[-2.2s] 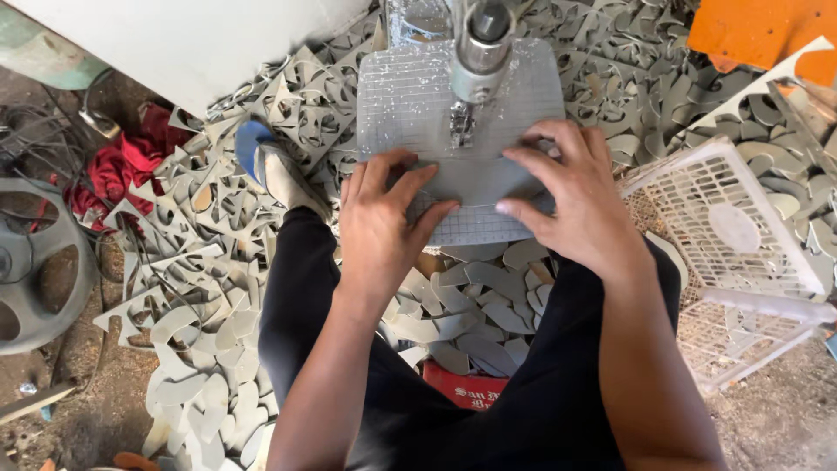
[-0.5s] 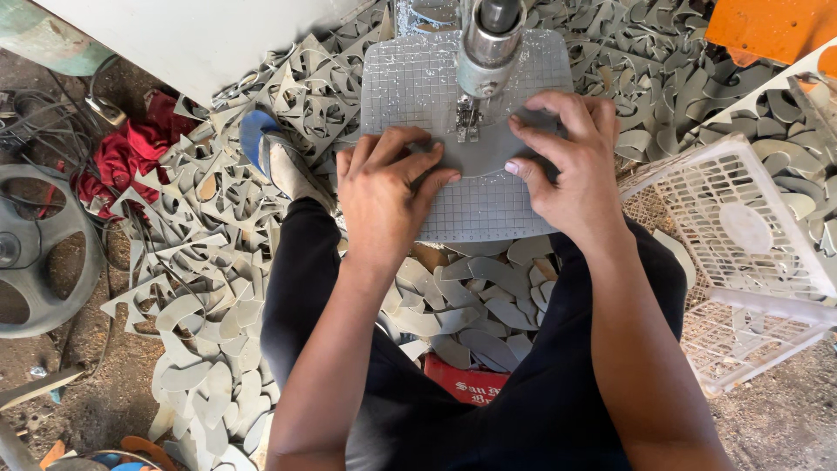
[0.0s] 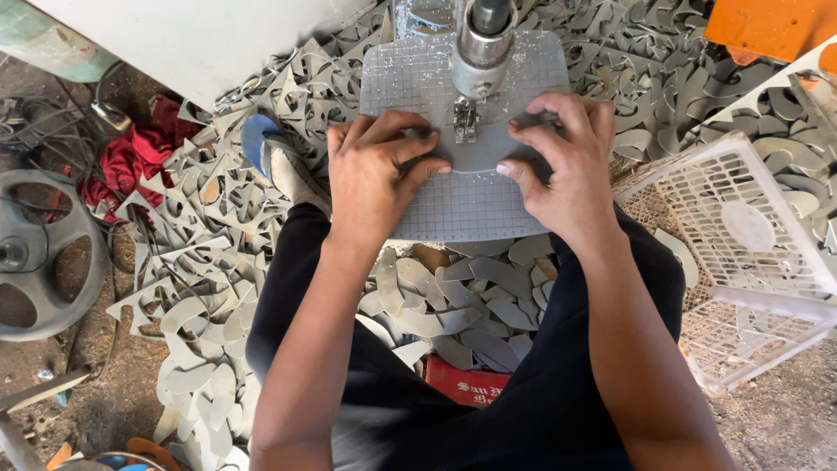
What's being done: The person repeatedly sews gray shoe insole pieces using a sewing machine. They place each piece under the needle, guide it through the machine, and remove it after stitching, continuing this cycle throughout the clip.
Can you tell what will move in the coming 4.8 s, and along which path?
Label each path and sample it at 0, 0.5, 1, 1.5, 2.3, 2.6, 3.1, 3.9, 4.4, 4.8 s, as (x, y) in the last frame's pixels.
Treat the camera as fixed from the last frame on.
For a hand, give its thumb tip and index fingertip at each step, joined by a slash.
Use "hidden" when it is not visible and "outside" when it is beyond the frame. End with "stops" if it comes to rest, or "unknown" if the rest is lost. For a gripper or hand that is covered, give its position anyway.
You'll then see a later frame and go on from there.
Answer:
left hand: (447, 169)/(434, 143) (443, 159)/(430, 124) (471, 171)/(421, 118) (470, 164)/(428, 96) (458, 156)/(436, 75) (478, 175)/(446, 106) (469, 170)/(452, 98) (460, 154)/(461, 94) (452, 148)/(448, 102) (473, 187)/(445, 119)
right hand: (501, 169)/(514, 138) (490, 174)/(520, 150) (489, 181)/(513, 162) (499, 191)/(516, 144) (477, 192)/(510, 162) (478, 196)/(507, 160) (478, 201)/(506, 162) (455, 196)/(497, 164) (446, 192)/(499, 106) (468, 211)/(499, 106)

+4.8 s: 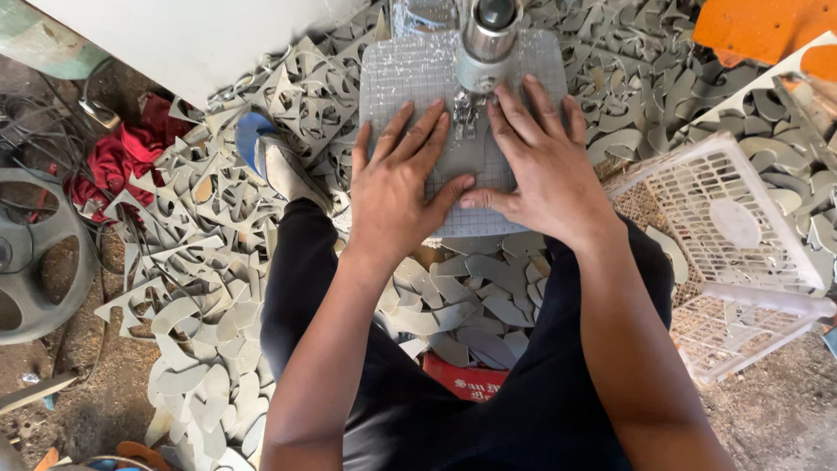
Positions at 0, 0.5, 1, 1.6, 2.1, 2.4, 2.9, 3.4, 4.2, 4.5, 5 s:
gray curved insole piece: (463, 149) (460, 142) (459, 137) (459, 132) (456, 126) (455, 122) (452, 113) (450, 102) (433, 80) (411, 106) (470, 213)
left hand: (471, 183)/(444, 116) (464, 173)/(444, 111) (458, 168)/(444, 112) (455, 161)/(443, 112) (455, 153)/(441, 109) (455, 148)/(441, 105) (454, 142)/(442, 100) (454, 135)/(444, 94) (430, 107)/(416, 91) (430, 179)/(402, 150) (451, 287)/(449, 281)
right hand: (465, 207)/(496, 104) (462, 195)/(502, 108) (463, 194)/(502, 107) (461, 190)/(504, 106) (461, 186)/(505, 103) (462, 183)/(507, 101) (462, 178)/(511, 97) (463, 176)/(513, 96) (510, 161)/(552, 120) (614, 115)/(638, 76) (508, 282)/(501, 251)

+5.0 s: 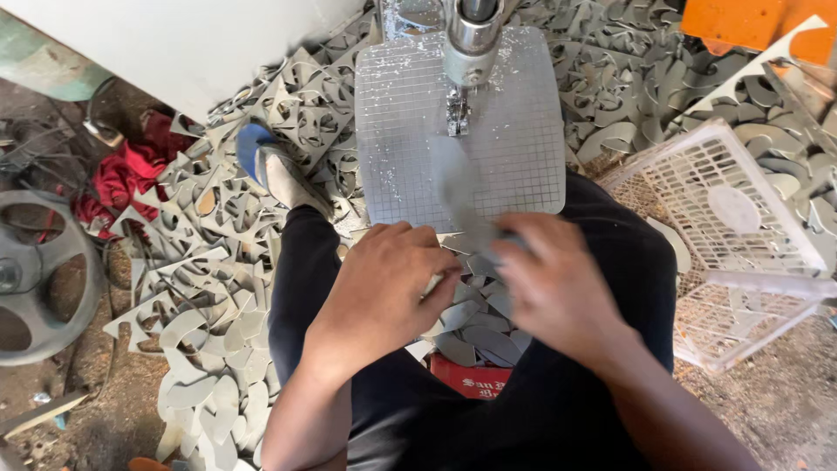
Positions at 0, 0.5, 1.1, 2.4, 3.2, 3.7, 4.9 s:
gray curved insole piece: (468, 209) (485, 264) hidden hidden hidden hidden hidden
gray curved insole piece: hidden hidden hidden (505, 222) (476, 171) (476, 149) (472, 146)
left hand: (453, 281)/(451, 276) (482, 304)/(485, 298) (487, 283)/(502, 241) (475, 196)/(469, 157) (444, 202)/(442, 173) (436, 175)/(439, 149) (438, 170)/(441, 149)
right hand: (509, 275)/(500, 244) (570, 192)/(595, 154) (519, 182)/(531, 145) (522, 226)/(520, 205) (511, 185)/(513, 153) (513, 156)/(510, 131) (507, 153)/(506, 128)

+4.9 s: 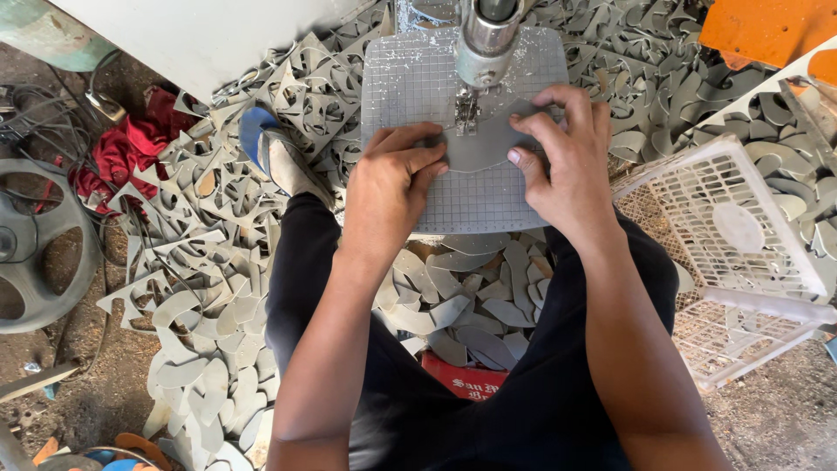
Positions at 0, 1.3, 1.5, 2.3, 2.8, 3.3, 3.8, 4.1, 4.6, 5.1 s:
left hand: (442, 169)/(446, 148) (440, 154)/(433, 117) (455, 158)/(424, 116) (501, 169)/(429, 97) (495, 174)/(438, 84) (484, 178)/(444, 83) (474, 173)/(449, 83) (465, 165)/(450, 83) (458, 183)/(441, 125) (461, 175)/(442, 115)
right hand: (514, 156)/(514, 130) (491, 164)/(521, 135) (487, 171)/(516, 144) (503, 184)/(529, 136) (492, 188)/(530, 157) (482, 191)/(516, 174) (489, 194)/(517, 170) (470, 198)/(504, 176) (463, 194)/(504, 149) (457, 191)/(503, 113)

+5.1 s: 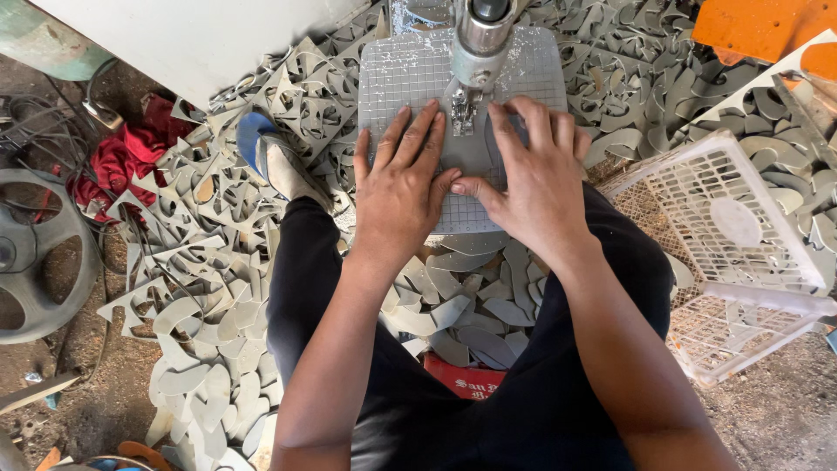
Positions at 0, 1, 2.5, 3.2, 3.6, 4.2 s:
gray curved insole piece: (467, 154) (463, 144) (456, 136) (454, 130) (453, 126) (451, 118)
left hand: (458, 176)/(439, 116) (449, 155)/(443, 103) (457, 164)/(432, 117) (455, 157)/(428, 113) (454, 152)/(426, 110) (453, 147)/(427, 106)
right hand: (455, 191)/(499, 113) (464, 178)/(493, 114) (474, 185)/(493, 118) (472, 180)/(494, 113) stops

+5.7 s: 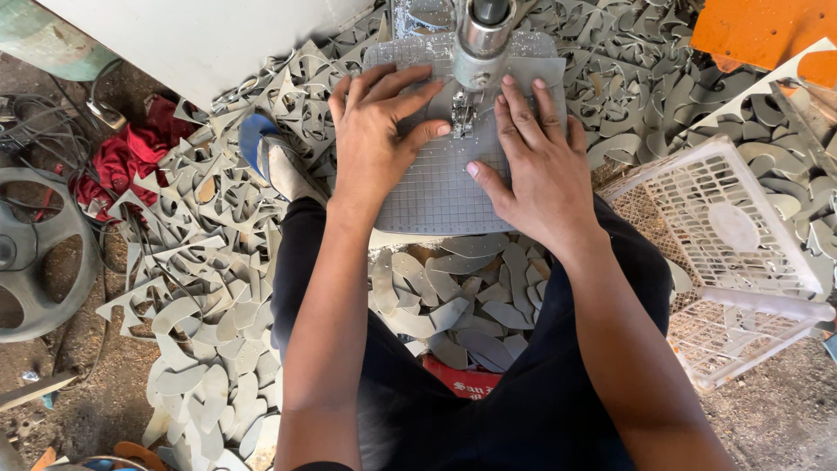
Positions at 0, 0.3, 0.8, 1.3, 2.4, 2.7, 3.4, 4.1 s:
gray curved insole piece: (447, 92) (444, 72) (407, 88) (429, 197) hidden hidden hidden hidden
gray curved insole piece: hidden hidden hidden hidden hidden hidden (479, 185) (504, 185)
left hand: (451, 134)/(438, 88) (447, 117)/(445, 83) (428, 168)/(404, 125) (446, 247)/(450, 239) (472, 301)/(465, 289) (499, 296)/(492, 289) (446, 192)/(430, 171) (493, 232)/(473, 194)
right hand: (475, 167)/(506, 104) (498, 136)/(504, 89) (605, 83)/(664, 32) (489, 265)/(474, 237) (497, 177)/(520, 129) (504, 176)/(524, 130) (521, 195)/(536, 168) (506, 228)/(498, 194)

